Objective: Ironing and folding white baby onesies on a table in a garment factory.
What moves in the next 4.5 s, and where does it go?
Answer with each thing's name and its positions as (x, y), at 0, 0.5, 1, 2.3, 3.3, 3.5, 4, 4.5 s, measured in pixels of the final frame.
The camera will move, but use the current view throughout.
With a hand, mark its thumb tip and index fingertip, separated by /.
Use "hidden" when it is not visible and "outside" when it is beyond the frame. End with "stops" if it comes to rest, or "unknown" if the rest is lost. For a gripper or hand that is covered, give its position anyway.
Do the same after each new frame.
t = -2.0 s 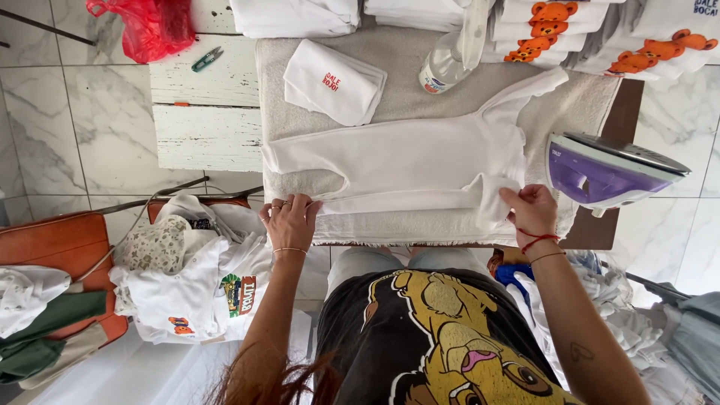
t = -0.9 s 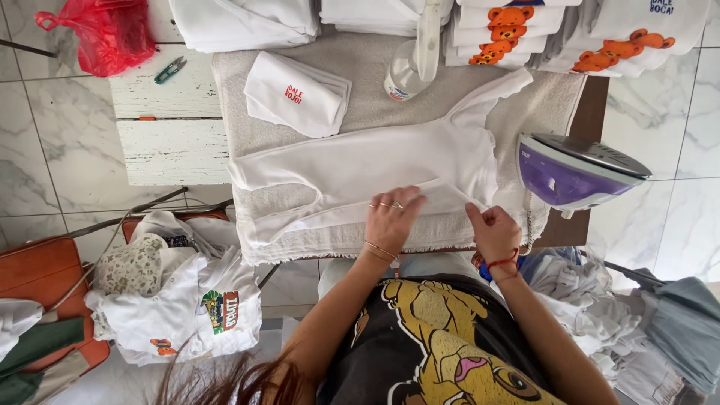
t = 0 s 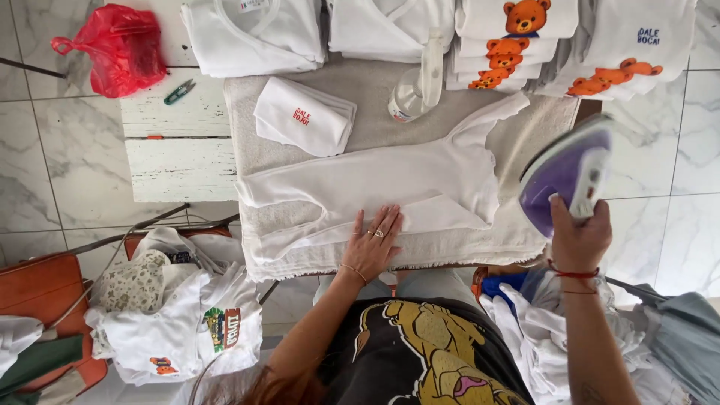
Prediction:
white baby onesie with bear print: (380, 183) (380, 183) (380, 183) (387, 185) (379, 199) (398, 197) (368, 204) (366, 207)
purple and white iron: (566, 178) (432, 214) (469, 237) (577, 174) stops
left hand: (402, 246)/(402, 215) (400, 245)/(400, 214) (393, 248)/(394, 217) (287, 177)/(282, 162) (276, 199)/(287, 192) (384, 218)/(394, 190) (420, 196)/(398, 190) (421, 194)/(412, 198)
right hand: (556, 199)/(576, 215) (418, 217)/(450, 222) (456, 237)/(484, 243) (482, 146)/(497, 145) (474, 209)/(470, 200) (463, 209)/(469, 195) (477, 183)/(462, 170) (458, 162)/(458, 166)

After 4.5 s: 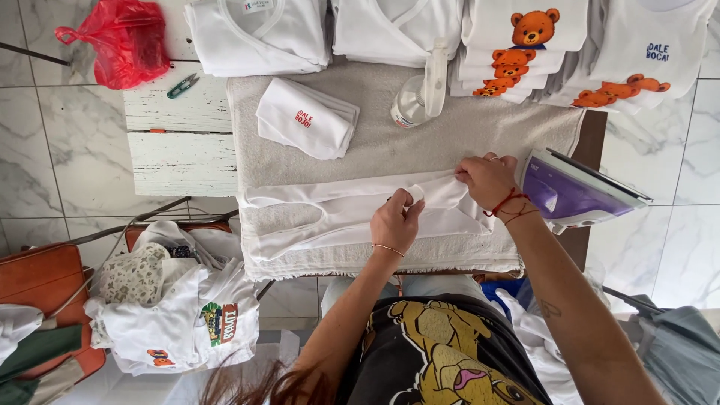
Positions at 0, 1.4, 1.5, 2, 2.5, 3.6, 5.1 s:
white baby onesie with bear print: (366, 214) (360, 219) (359, 213) (340, 238) (361, 228) (460, 208) (423, 193)
left hand: (421, 204)/(412, 208) (270, 264)/(233, 243) (268, 262)/(239, 244) (269, 239)/(247, 239) (386, 237)/(391, 243) (458, 234)/(460, 211) (404, 193)/(386, 190)
right hand: (459, 173)/(459, 176) (251, 211)/(228, 189) (256, 210)/(239, 192) (258, 208)/(251, 199) (379, 209)/(374, 208) (491, 201)/(500, 177) (428, 184)/(458, 177)

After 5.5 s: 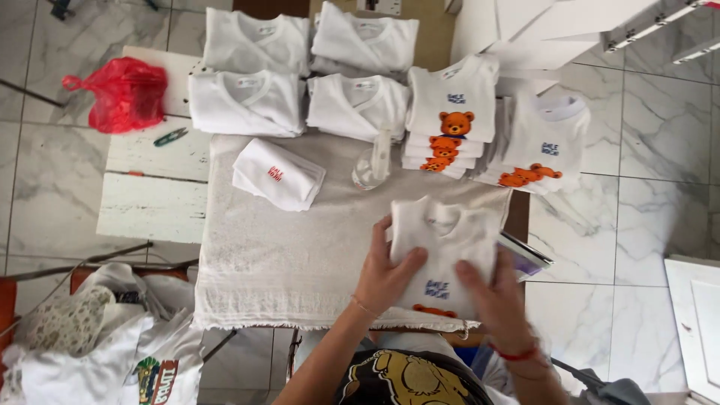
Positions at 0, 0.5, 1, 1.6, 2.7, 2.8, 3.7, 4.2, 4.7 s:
white baby onesie with bear print: (442, 261) (545, 142) (543, 131) (549, 137) stops
white baby onesie with bear print: (79, 373) (79, 373) (79, 373) (79, 373) (79, 373) (79, 373) outside outside (312, 349)
left hand: (422, 252)/(400, 219) (537, 142)/(512, 119) (520, 150)/(518, 128) (484, 156)/(479, 106) (167, 361)/(154, 365) (155, 370)/(150, 378) outside outside (227, 385)/(220, 354)
right hand: (461, 264)/(475, 245) (567, 140)/(586, 143) (540, 149)/(531, 127) (590, 140)/(583, 117) (130, 392)/(146, 395) (133, 401)/(145, 402) (150, 402)/(162, 394) outside/(112, 388) (339, 372)/(343, 362)

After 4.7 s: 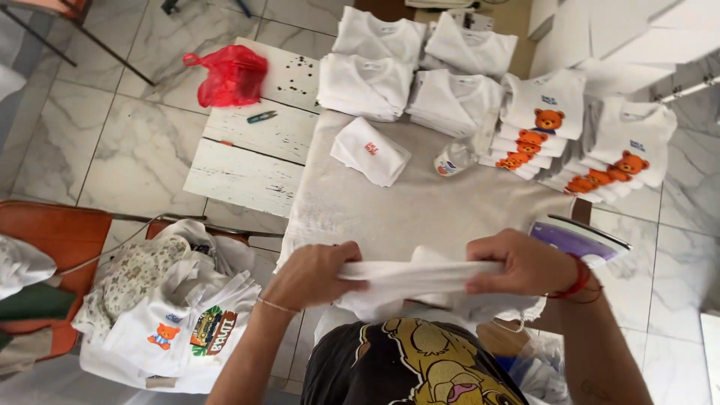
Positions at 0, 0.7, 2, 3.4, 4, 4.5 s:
purple and white iron: (576, 242) (576, 242) (463, 273) (400, 266) (433, 271) (375, 270)
white baby onesie with bear print: (419, 283) (436, 241) (419, 240) (426, 231) (424, 232) (433, 237)
left hand: (360, 290)/(353, 267) (356, 255)/(352, 263) (348, 196)/(329, 202) (326, 266)/(324, 260) (333, 271)/(331, 254) (315, 269)/(316, 252)
right hand: (468, 285)/(468, 280) (488, 299)/(483, 294) (460, 298)/(473, 281) (392, 283)/(407, 270) (425, 282)/(445, 272) (360, 287)/(382, 275)

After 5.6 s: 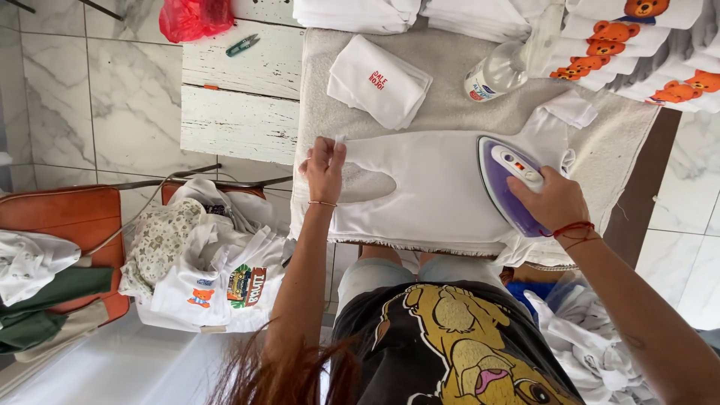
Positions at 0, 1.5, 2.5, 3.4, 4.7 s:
purple and white iron: (515, 185) (488, 191) (687, 213) (680, 208) (680, 208)
white baby onesie with bear print: (439, 186) (456, 175) (464, 184) stops
left hand: (342, 143)/(338, 154) (323, 161)/(323, 150) (383, 236)/(378, 232) (387, 203)/(376, 205) (518, 205)/(537, 183)
right hand: (506, 179)/(534, 185) (456, 188)/(471, 197) (611, 223)/(661, 227) (533, 207)/(546, 213) (528, 216)/(532, 220)

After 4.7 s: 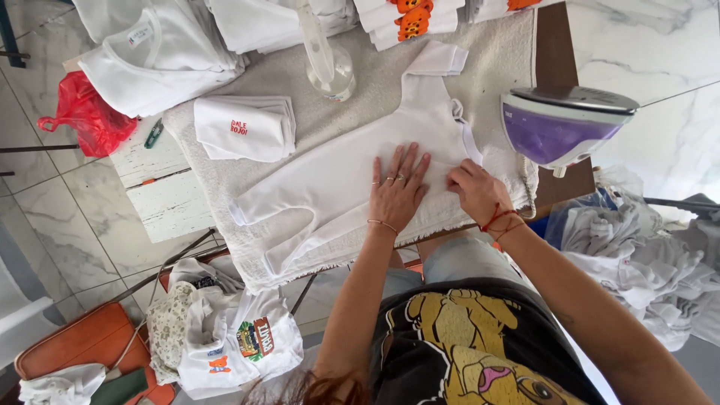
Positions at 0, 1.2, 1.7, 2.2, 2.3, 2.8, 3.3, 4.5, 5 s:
purple and white iron: (562, 127) (562, 127) (562, 127) (562, 127) (562, 127) (562, 127) (517, 155) (499, 199) (435, 181)
clear spray bottle: (330, 68) (428, 135) (518, 247) (364, 70) (331, 64) (324, 61) stops
left hand: (425, 181)/(429, 154) (388, 190)/(400, 181) (392, 174)/(387, 176) (346, 207)/(344, 203) (386, 206)/(392, 192) (431, 216)/(423, 179) (406, 209)/(413, 203) (382, 202)/(372, 199) (379, 204)/(368, 200)
right hand: (449, 183)/(453, 185) (405, 128)/(408, 109) (479, 225)/(480, 205) (352, 50)/(351, 1) (312, 37)/(321, 9) (517, 190)/(548, 195) (507, 175)/(537, 172) (490, 201)/(528, 197) (435, 199)/(465, 180)

